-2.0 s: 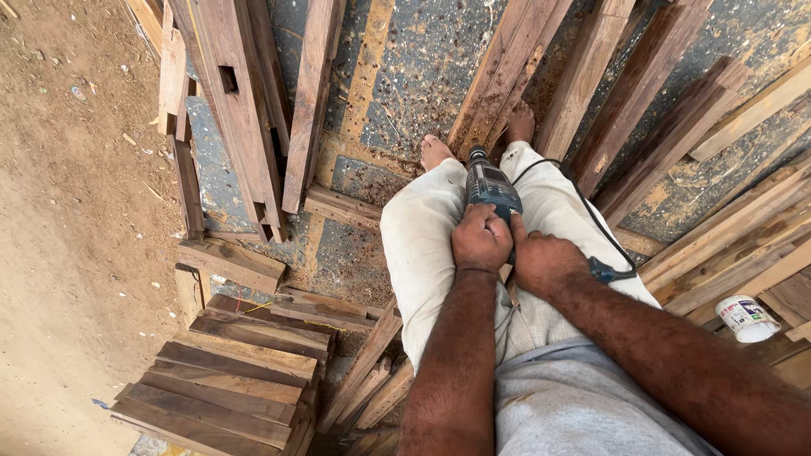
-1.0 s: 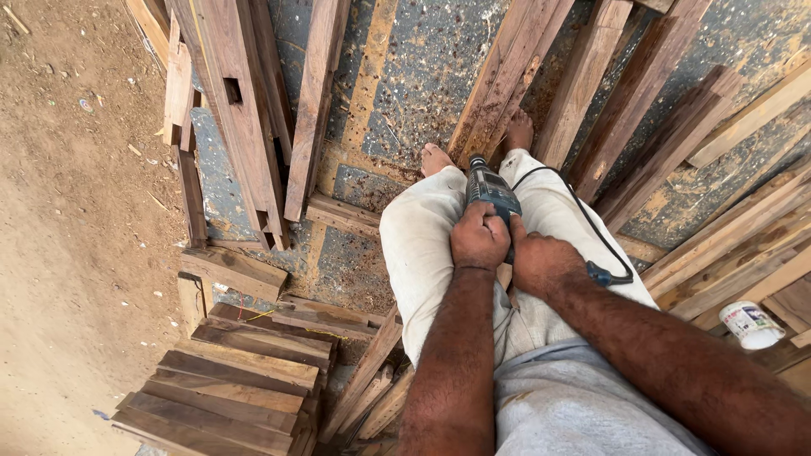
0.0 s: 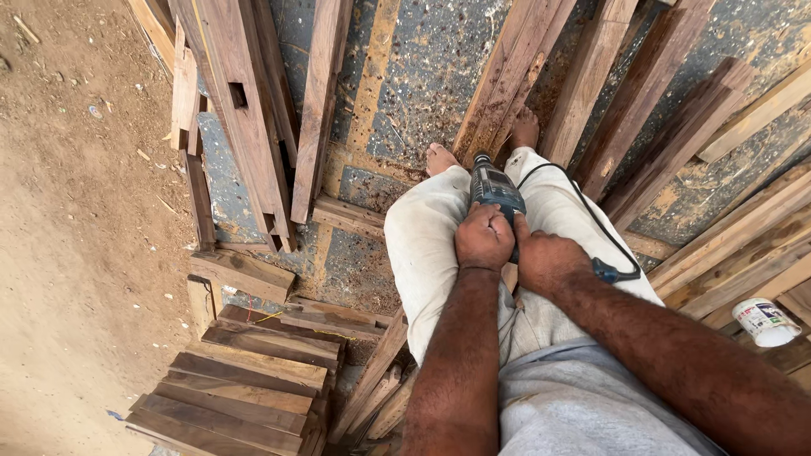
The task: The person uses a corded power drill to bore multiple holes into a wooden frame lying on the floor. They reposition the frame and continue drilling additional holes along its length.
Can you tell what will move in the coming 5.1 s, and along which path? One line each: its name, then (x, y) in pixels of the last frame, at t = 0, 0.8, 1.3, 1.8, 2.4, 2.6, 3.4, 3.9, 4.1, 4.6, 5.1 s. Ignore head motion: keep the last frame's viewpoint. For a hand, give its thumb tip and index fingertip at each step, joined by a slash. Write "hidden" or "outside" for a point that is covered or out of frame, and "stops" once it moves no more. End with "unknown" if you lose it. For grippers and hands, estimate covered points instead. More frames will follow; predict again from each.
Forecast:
blue corded power drill: (497, 195) (497, 195) (496, 191) (495, 194) (495, 190) (497, 186) (498, 194) (486, 154) (488, 225) (509, 231) (579, 256)
left hand: (494, 212)/(497, 207) (494, 211)/(496, 207) (494, 210)/(495, 204) (493, 213)/(494, 207) (494, 211)/(497, 207) (493, 209)/(496, 205) (492, 212)/(495, 206) (482, 195)/(483, 196) (500, 192)/(503, 199) (500, 221)/(514, 222) (571, 254)/(540, 237)
right hand: (523, 260)/(524, 213) (521, 258)/(523, 213) (523, 255)/(522, 211) (526, 257)/(522, 211) (524, 258)/(521, 210) (518, 257)/(520, 206) (528, 254)/(519, 212) (530, 232)/(525, 199) (542, 234)/(537, 195) (562, 268)/(533, 231) (639, 328)/(627, 261)

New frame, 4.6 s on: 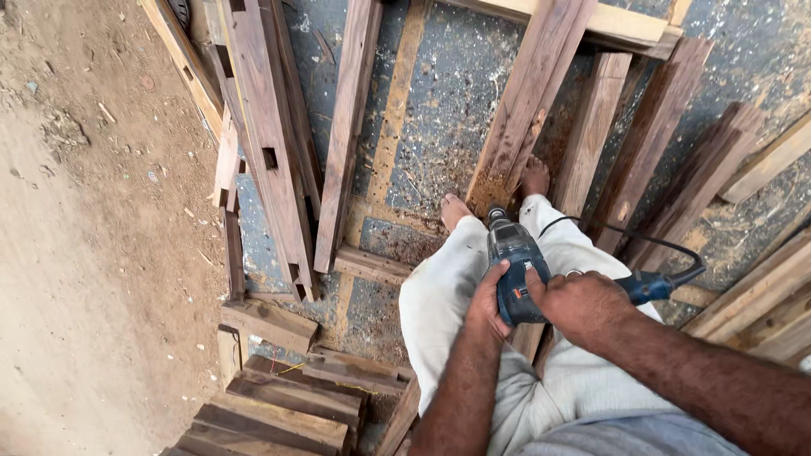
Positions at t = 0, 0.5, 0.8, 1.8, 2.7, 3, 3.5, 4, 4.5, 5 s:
blue corded power drill: (517, 263) (587, 291) (659, 265) (676, 269) (566, 250) (564, 249) (565, 245) (566, 243) (558, 246) (528, 227)
left hand: (508, 253)/(524, 253) (576, 291)/(547, 270) (551, 284)/(543, 274) (468, 281)/(470, 268) (559, 238)/(544, 242) (559, 237)/(539, 242) (560, 236)/(539, 243) (562, 235)/(540, 242) (556, 236)/(539, 243) (543, 242)/(525, 223)
right hand: (571, 303)/(540, 264) (657, 370)/(638, 297) (695, 354)/(720, 285) (699, 346)/(725, 286) (630, 323)/(626, 262) (625, 320)/(622, 262) (627, 320)/(628, 262) (626, 318)/(628, 260) (620, 322)/(617, 261) (567, 298)/(570, 247)

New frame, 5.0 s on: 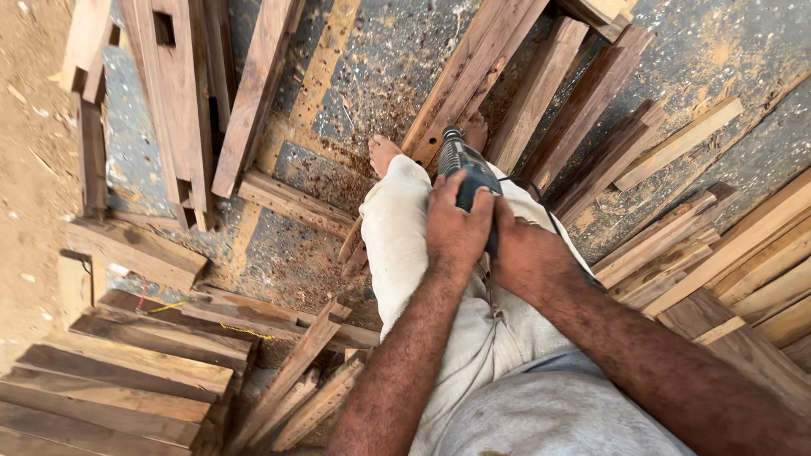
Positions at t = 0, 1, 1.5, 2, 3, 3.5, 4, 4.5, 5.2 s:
blue corded power drill: (471, 180) (485, 178) stops
left hand: (486, 195)/(467, 176) (469, 187)/(460, 175) (462, 175)/(461, 175) (462, 173)/(462, 174) (466, 189)/(464, 182) (464, 192)/(464, 185) (469, 189)/(468, 183) (467, 192)/(466, 183) (464, 195)/(468, 190)

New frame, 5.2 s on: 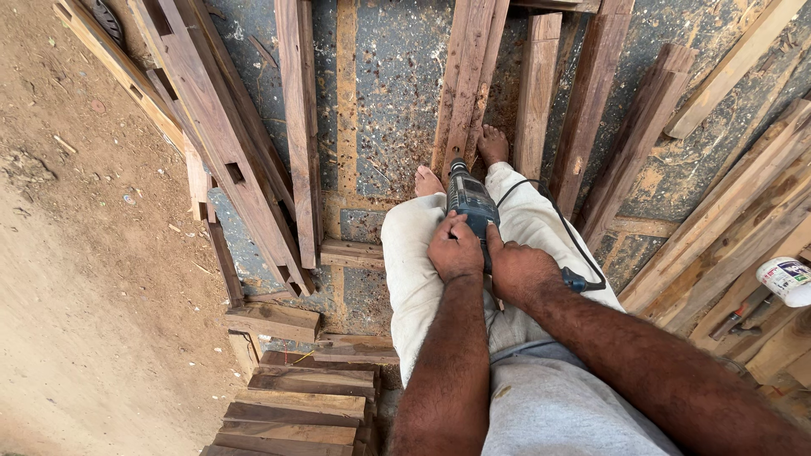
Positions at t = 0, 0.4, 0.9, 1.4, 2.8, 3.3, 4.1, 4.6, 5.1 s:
left hand: (457, 223)/(464, 215) (454, 221)/(462, 214) (455, 222)/(460, 216) (456, 220)/(460, 213) (451, 222)/(458, 214) (449, 222)/(458, 216) (450, 220)/(455, 210) (460, 211)/(451, 200) (451, 219)/(454, 212)
right hand: (498, 280)/(497, 225) (500, 271)/(493, 223) (499, 273)/(494, 225) (497, 272)/(493, 223) (498, 270)/(489, 223) (498, 267)/(489, 222) (497, 262)/(486, 219) (495, 271)/(491, 220) (498, 273)/(483, 226)

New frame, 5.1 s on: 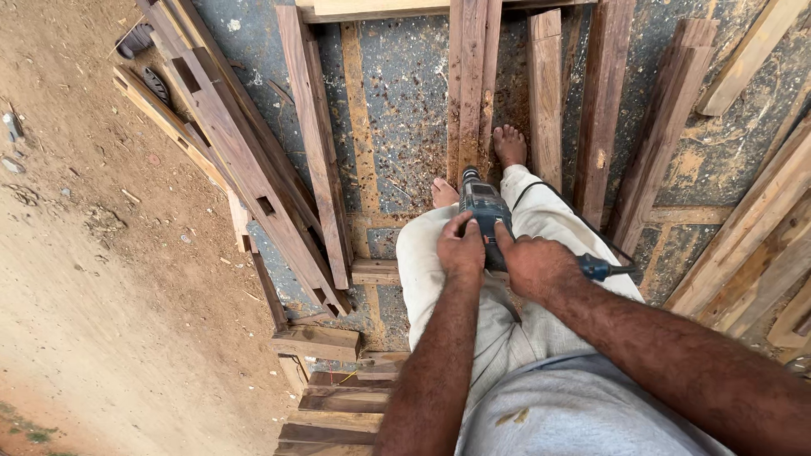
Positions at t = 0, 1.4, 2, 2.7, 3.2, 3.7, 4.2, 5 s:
left hand: (473, 221)/(476, 213) (459, 217)/(469, 223) (458, 220)/(467, 225) stops

